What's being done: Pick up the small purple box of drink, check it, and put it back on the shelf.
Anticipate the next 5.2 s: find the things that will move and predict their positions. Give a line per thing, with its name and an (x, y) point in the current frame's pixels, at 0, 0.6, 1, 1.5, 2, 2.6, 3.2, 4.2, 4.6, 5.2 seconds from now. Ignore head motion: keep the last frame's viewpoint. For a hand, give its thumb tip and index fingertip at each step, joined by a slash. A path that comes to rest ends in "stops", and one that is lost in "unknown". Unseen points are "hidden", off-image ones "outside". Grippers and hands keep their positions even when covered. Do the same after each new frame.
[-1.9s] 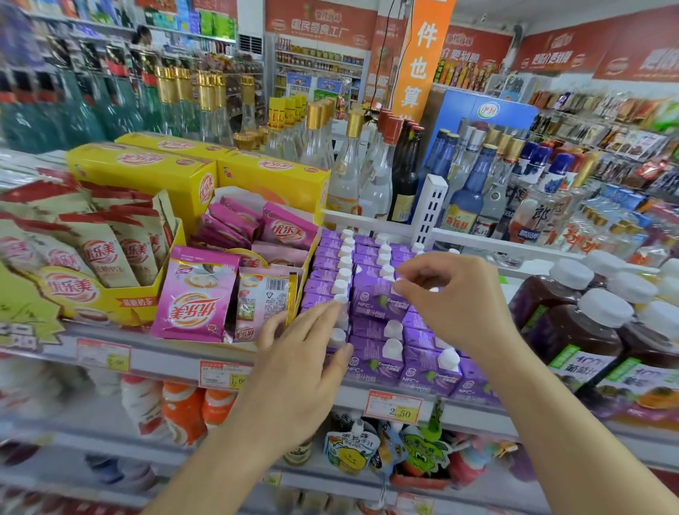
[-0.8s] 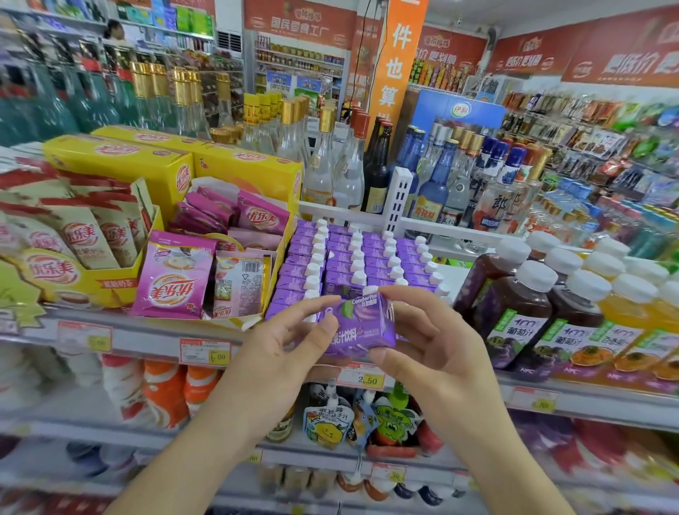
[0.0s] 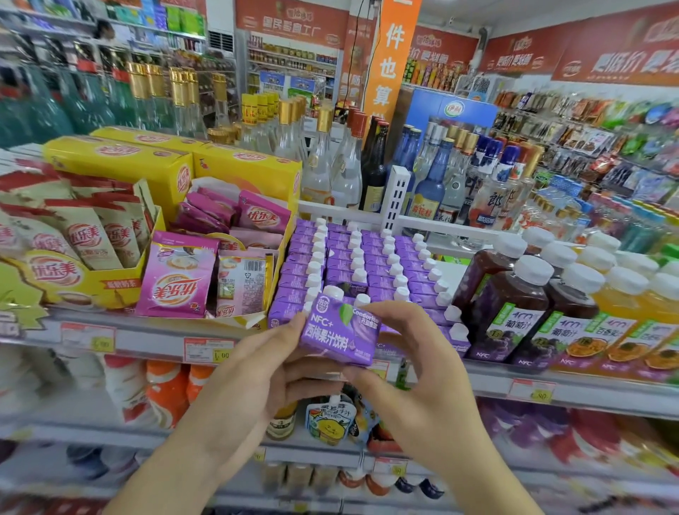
small purple drink carton with white cap: (342, 330) (353, 334) (348, 329) (349, 327) (352, 336) (349, 325) (353, 267) (346, 285) stops
small purple drink carton with white cap: hidden hidden hidden hidden hidden hidden hidden (385, 295) (384, 294) (398, 289)
left hand: (304, 317)/(333, 327) (348, 327)/(357, 341) (341, 337)/(348, 333) (312, 325)/(324, 309) (319, 330)/(344, 335) (338, 344)/(336, 299) (330, 319)/(332, 305) (341, 317)/(349, 287) (367, 317)/(373, 295) (401, 301)/(386, 247)
right hand: (350, 368)/(369, 317) (347, 360)/(366, 307) (353, 368)/(371, 307) (367, 355)/(376, 304) (362, 348)/(379, 300) (379, 342)/(379, 305) (375, 266)/(376, 261) (409, 278)/(400, 275) (395, 288)/(397, 291) (418, 268)/(419, 269)

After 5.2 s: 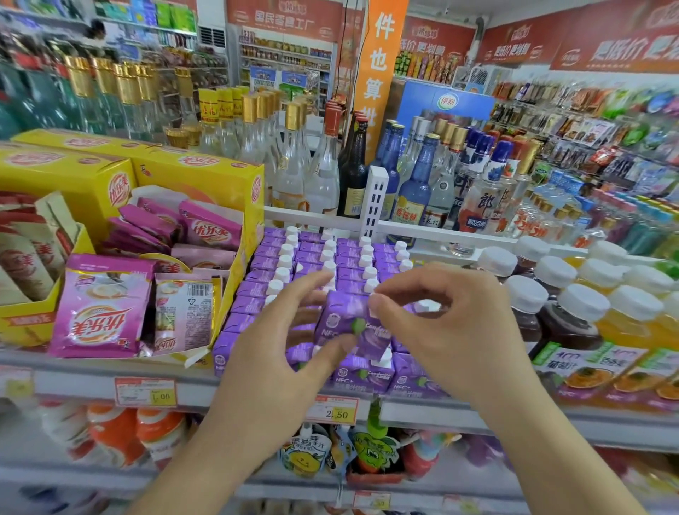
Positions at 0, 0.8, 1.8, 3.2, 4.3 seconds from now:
small purple drink carton with white cap: (355, 325) (399, 333) (413, 364) (359, 386) (370, 303)
left hand: (357, 343)/(339, 274) (368, 341)/(366, 305) (374, 361)/(383, 346) (329, 375)/(354, 377) (367, 311)/(376, 284)
right hand: (380, 298)/(380, 300) (418, 368)/(430, 305) (413, 392)/(438, 312) (365, 411)/(386, 346) (418, 384)/(419, 323)

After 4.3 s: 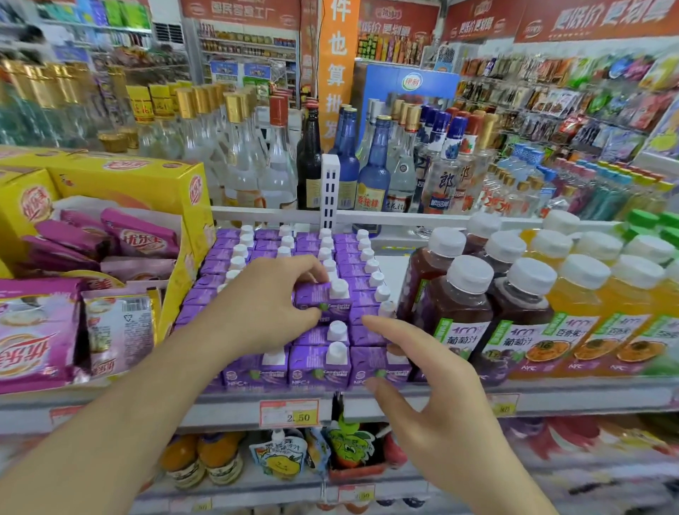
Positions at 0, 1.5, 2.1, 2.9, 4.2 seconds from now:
small purple drink carton with white cap: (321, 299) hidden hidden (302, 326) (302, 326)
small purple drink carton with white cap: (369, 314) (389, 279) (336, 366) (307, 399) (308, 392)
left hand: (319, 308)/(327, 279) (370, 247)/(384, 247) (328, 302)/(341, 290) (305, 435)/(306, 356) (307, 419)/(310, 347)
right hand: (371, 380)/(364, 317) (425, 390)/(419, 350) (350, 380)/(369, 305) (336, 425)/(344, 353) (328, 413)/(348, 344)

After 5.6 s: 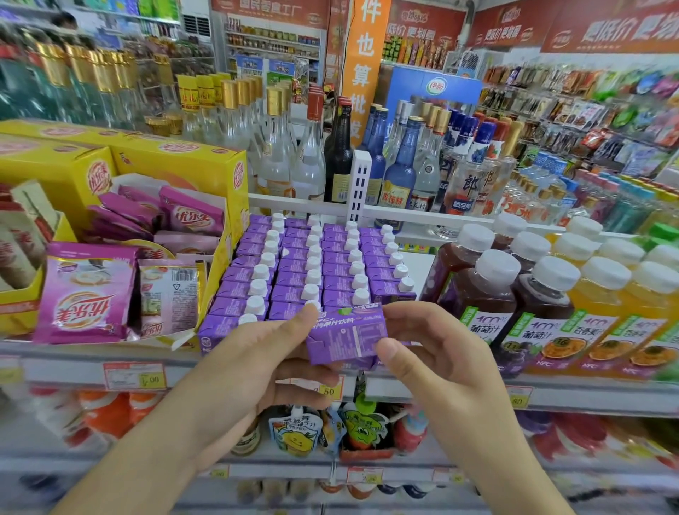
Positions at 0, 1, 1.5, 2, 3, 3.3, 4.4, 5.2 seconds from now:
small purple drink carton with white cap: (347, 336) (375, 303) (401, 291) (392, 302) stops
small purple drink carton with white cap: (392, 290) (392, 290) (392, 290) (392, 290) (396, 282) (406, 254) (372, 338) (360, 360)
left hand: (310, 313)/(343, 346) (374, 303)/(378, 276) (408, 296)/(408, 273) (407, 279)/(404, 270) (413, 271)/(412, 269) (412, 228)/(417, 229) (343, 345)/(353, 309) (358, 355)/(363, 331)
right hand: (383, 346)/(383, 318) (421, 361)/(421, 299) (456, 356)/(452, 307) (485, 345)/(483, 298) (499, 310)/(495, 260) (497, 313)/(495, 260) (376, 382)/(407, 306) (344, 406)/(380, 318)

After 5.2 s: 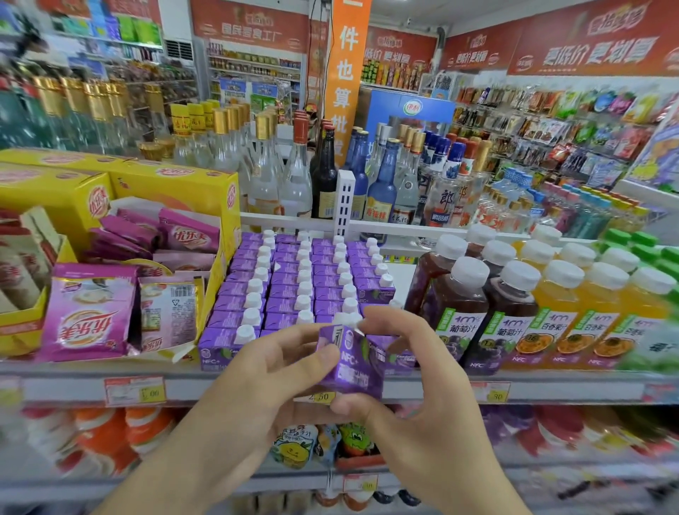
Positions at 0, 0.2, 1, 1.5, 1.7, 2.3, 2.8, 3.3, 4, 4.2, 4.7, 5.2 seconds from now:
small purple drink carton with white cap: (352, 359) (352, 347) (376, 361) (374, 342) (375, 344) (373, 351) (405, 293) (400, 281) (386, 284) hidden hidden hidden
left hand: (350, 352)/(354, 333) (338, 343)/(344, 328) (369, 365)/(354, 341) (337, 322)/(357, 341) (347, 336)/(356, 359) (347, 367)/(352, 329) (390, 304)/(381, 286) (390, 294)/(385, 275) (327, 284)/(328, 272) (313, 301)/(308, 286) (305, 305)/(307, 285) (318, 298)/(304, 254)
right hand: (339, 400)/(368, 320) (355, 392)/(371, 325) (353, 417)/(356, 328) (403, 361)/(401, 321) (400, 359)/(402, 315) (400, 379)/(392, 324) (435, 330)/(430, 286) (466, 301)/(465, 269) (410, 286)/(399, 263) (355, 281)/(341, 265) (353, 287)/(345, 277) (348, 263)/(348, 252)

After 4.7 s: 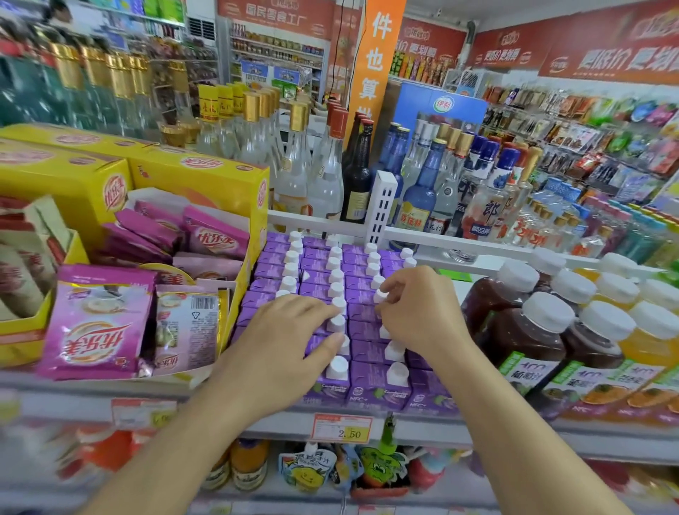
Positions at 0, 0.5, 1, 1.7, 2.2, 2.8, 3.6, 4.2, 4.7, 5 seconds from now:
small purple drink carton with white cap: (365, 312) (381, 316) (373, 401) (354, 402) (364, 403) (372, 429) (370, 400) (378, 409) (369, 402) (368, 395)
left hand: (343, 330)/(344, 304) (368, 332)/(353, 275) (369, 400)/(376, 387) (361, 407)/(362, 365) (310, 381)/(324, 352) (398, 442)/(395, 409) (330, 397)/(353, 361) (344, 411)/(350, 377) (350, 433)/(346, 364) (358, 424)/(349, 356)
right hand: (392, 308)/(383, 295) (403, 289)/(404, 276) (384, 450)/(397, 358) (350, 446)/(386, 357) (379, 451)/(402, 374) (363, 455)/(390, 376) (376, 439)/(408, 374) (391, 443)/(408, 377) (395, 457)/(415, 392) (399, 410)/(404, 363)

